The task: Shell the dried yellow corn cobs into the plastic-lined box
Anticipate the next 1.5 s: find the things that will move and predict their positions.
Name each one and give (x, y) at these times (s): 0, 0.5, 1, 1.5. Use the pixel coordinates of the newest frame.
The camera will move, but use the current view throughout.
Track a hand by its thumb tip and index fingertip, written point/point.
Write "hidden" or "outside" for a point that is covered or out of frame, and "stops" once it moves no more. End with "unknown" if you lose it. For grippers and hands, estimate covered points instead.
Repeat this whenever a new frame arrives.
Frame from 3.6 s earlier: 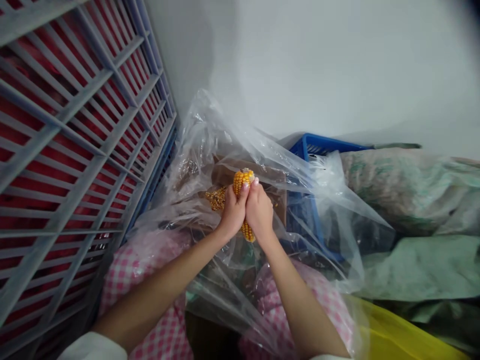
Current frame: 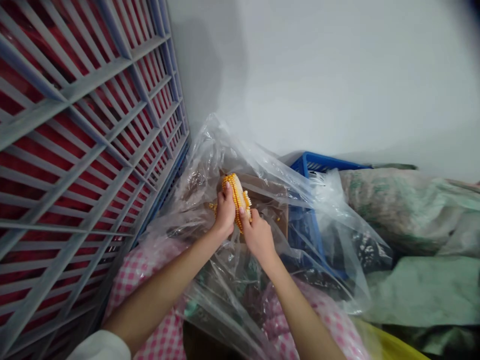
right hand: (243, 209)/(243, 217) (259, 200)/(245, 217) (254, 199)/(245, 214) (236, 219)/(242, 218)

